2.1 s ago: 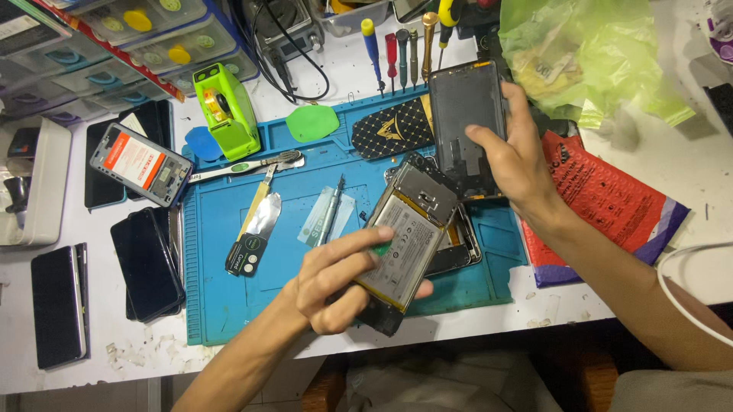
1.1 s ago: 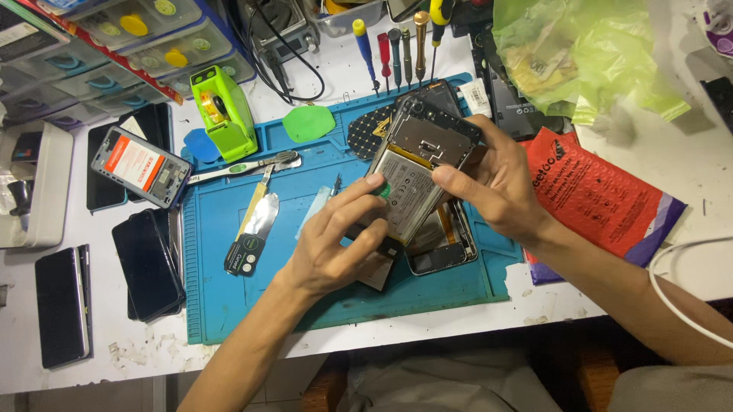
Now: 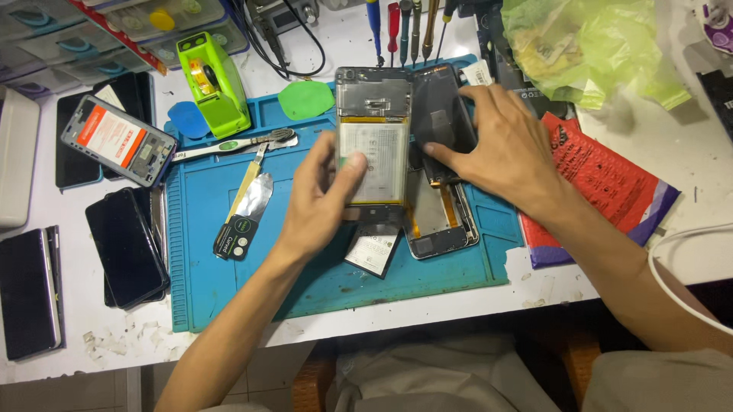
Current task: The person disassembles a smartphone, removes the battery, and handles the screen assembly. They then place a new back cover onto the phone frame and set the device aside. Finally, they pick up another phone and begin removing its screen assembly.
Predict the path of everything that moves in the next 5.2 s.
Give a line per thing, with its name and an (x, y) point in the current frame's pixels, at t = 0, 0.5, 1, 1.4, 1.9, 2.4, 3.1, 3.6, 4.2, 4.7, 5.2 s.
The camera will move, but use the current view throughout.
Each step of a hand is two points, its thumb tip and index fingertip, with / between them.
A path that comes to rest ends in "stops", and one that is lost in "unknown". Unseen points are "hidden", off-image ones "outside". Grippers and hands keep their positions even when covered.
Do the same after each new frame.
black smartphone body with exposed battery: (373, 149) (307, 126) (339, 155) (369, 173) (386, 181) (398, 189) (407, 191) (405, 184) (391, 199) (389, 215) (387, 213)
black phone back cover: (442, 122) (447, 103) (406, 150) (407, 178) (390, 181) (401, 189) (408, 191) (406, 183) (392, 193) (391, 211) (387, 207)
left hand: (359, 162)/(365, 156) (255, 128)/(318, 94) (322, 140)/(335, 133) (349, 165)/(340, 119) (354, 167)/(373, 145) (349, 171)/(372, 178) (354, 174)/(364, 180) (344, 166)/(355, 165) (368, 196)/(379, 176) (375, 215)/(387, 203) (365, 196)/(384, 196)
right hand: (424, 154)/(463, 97) (458, 116)/(474, 70) (413, 182)/(409, 126) (402, 210)/(390, 159) (402, 216)/(383, 166) (411, 197)/(388, 172) (425, 188)/(413, 179) (421, 173)/(405, 160) (415, 210)/(397, 191) (416, 225)/(400, 205) (419, 220)/(401, 210)

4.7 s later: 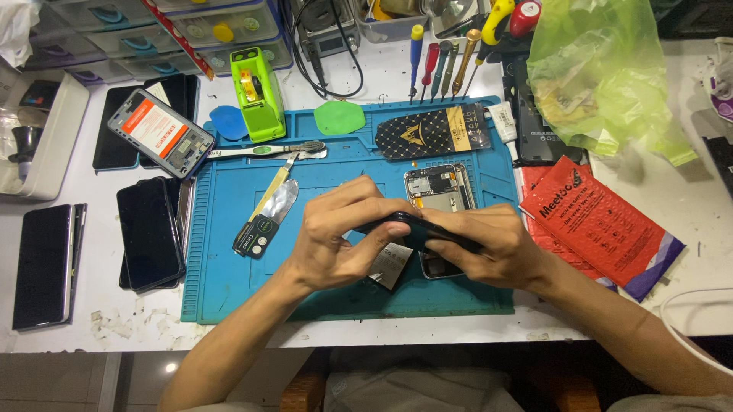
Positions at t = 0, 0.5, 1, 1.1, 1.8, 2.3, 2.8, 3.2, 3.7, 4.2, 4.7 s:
black smartphone body with exposed battery: (417, 231) (414, 229) (412, 223) (426, 203) (402, 185) (390, 215) (389, 212) (401, 222) (408, 193) (411, 191) (376, 211)
black phone back cover: (417, 228) (414, 225) (412, 223) (426, 203) (402, 185) (390, 212) (389, 208) (401, 218) (408, 191) (414, 184) (380, 211)
left hand: (409, 227)/(420, 218) (400, 209)/(416, 211) (379, 184)/(400, 189) (368, 175)/(395, 176) (328, 155)/(355, 166) (322, 151)/(359, 171) (336, 172)/(371, 184) (346, 183)/(366, 185) (333, 156)/(359, 169) (346, 155)/(367, 159) (339, 157)/(356, 165)
right hand: (437, 245)/(425, 224) (441, 241)/(424, 230) (440, 226)/(421, 214) (453, 212)/(438, 198) (429, 227)/(430, 238) (422, 246)/(425, 256) (447, 232)/(398, 234) (463, 245)/(404, 264) (444, 237)/(459, 247) (452, 225)/(456, 238) (433, 267)/(399, 215)

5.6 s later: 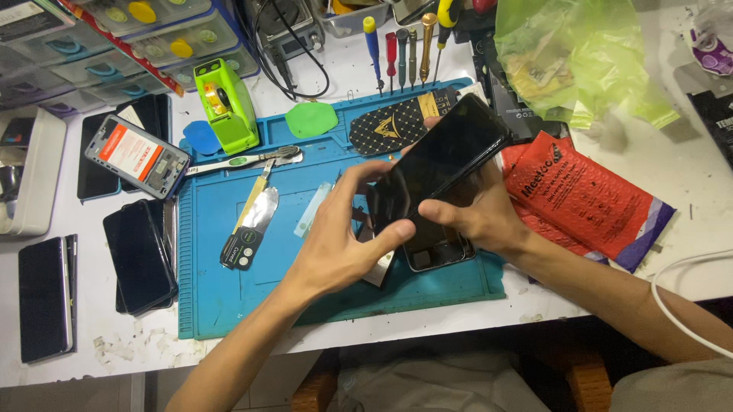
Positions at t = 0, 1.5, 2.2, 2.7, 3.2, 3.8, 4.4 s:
black smartphone body with exposed battery: (435, 164) (395, 156) (395, 201) (385, 218) (378, 178) (407, 211) (400, 226)
black phone back cover: (442, 166) (439, 183) (435, 167) (429, 195) (437, 164) (413, 211) (402, 222)
left hand: (416, 233)/(390, 172) (367, 189)/(368, 179) (382, 219)/(381, 207) (373, 194)/(365, 188) (367, 181)/(366, 152) (400, 215)/(395, 193) (407, 230)/(372, 222)
right hand: (408, 217)/(416, 144) (454, 179)/(424, 172) (450, 181)/(415, 191) (422, 230)/(399, 201) (410, 195)/(400, 170) (402, 225)/(386, 205) (384, 259)/(368, 238)

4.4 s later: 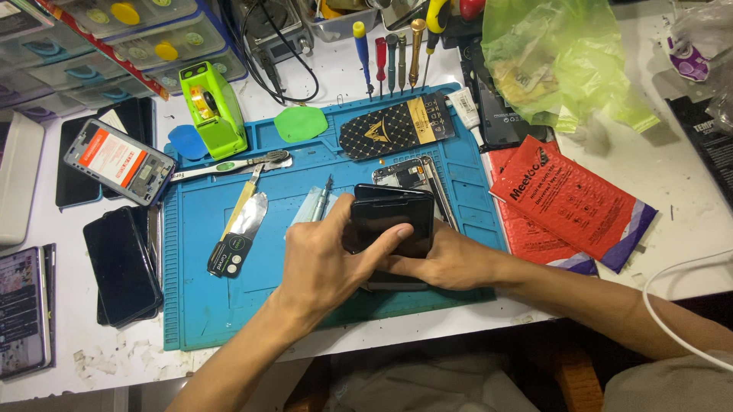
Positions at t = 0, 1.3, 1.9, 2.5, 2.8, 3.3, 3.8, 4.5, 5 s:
black smartphone body with exposed battery: (392, 231) (397, 280) (391, 260) (366, 188) (370, 160) (413, 142) (410, 139) (360, 228) (318, 266)
black phone back cover: (394, 227) (396, 279) (391, 260) (366, 188) (370, 161) (412, 142) (409, 139) (360, 229) (319, 265)
left hand: (399, 235)/(364, 228) (383, 235)/(387, 243) (358, 204)/(361, 232) (292, 161)/(327, 170) (322, 173)/(344, 171) (381, 216)/(370, 235) (376, 209)/(366, 234) (317, 192)/(336, 194) (276, 238)/(293, 213)
right hand: (376, 264)/(359, 244) (379, 297)/(398, 313) (389, 243)/(385, 257) (403, 212)/(387, 209) (391, 226)/(384, 189) (398, 215)/(401, 190) (400, 211)/(392, 202) (386, 273)/(403, 280) (388, 281)/(416, 296)

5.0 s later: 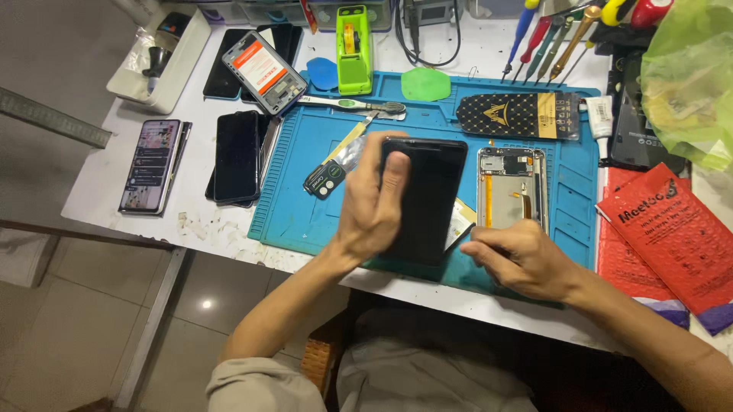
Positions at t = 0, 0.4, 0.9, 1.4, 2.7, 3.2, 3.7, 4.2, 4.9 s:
black smartphone body with exposed battery: (419, 201) (293, 167) stops
black phone back cover: (419, 201) (293, 167) hidden hidden hidden hidden hidden hidden hidden
silver precision screwdriver: (412, 171) (412, 171) (412, 171) (446, 171) (457, 190) (459, 193) (459, 196) (450, 197) (379, 90)
left hand: (395, 162)/(411, 150) (279, 118)/(275, 123) (410, 186)/(392, 171) (447, 158)/(448, 160) (460, 182)/(456, 175) (459, 181)/(457, 176) (454, 186)/(455, 181) (443, 181)/(448, 178) (382, 88)/(370, 91)
right hand: (465, 249)/(486, 274) (483, 205)/(489, 222) (478, 212)/(501, 233) (509, 181)/(530, 145) (500, 175)/(493, 173) (493, 183)/(489, 175) (493, 185)/(487, 181) (479, 194)/(471, 195) (433, 117)/(435, 119)

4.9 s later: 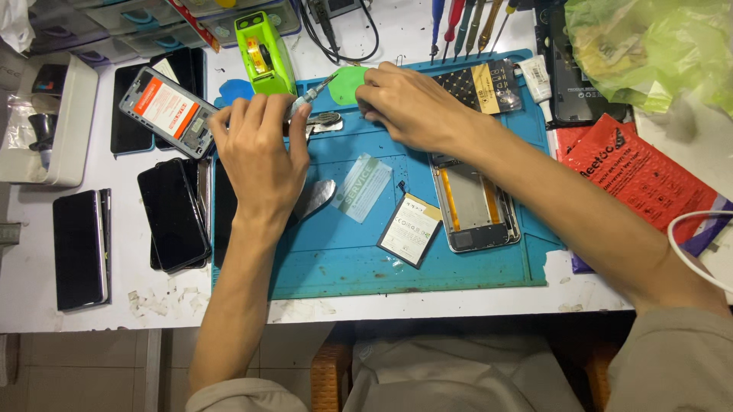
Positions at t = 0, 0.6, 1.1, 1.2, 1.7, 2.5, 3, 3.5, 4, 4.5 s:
silver precision screwdriver: (307, 98) (316, 102) (338, 112) (339, 111) (339, 122) (354, 124) (382, 157) (309, 151) (291, 159) (345, 147)
left hand: (307, 107)/(294, 114) (317, 113)/(304, 116) (332, 124)/(321, 120) (333, 124)/(322, 120) (334, 134)/(321, 134) (346, 137)/(337, 138) (377, 177)/(369, 172) (344, 215)/(298, 180) (302, 199)/(277, 187) (353, 162)/(327, 163)
right hand: (372, 116)/(375, 118) (376, 123)/(369, 117) (364, 112)/(361, 104) (366, 106)/(362, 101) (379, 114)/(376, 111) (381, 145)/(399, 123) (463, 173)/(467, 172) (472, 195)/(464, 140) (472, 213)/(465, 141) (485, 181)/(486, 146)

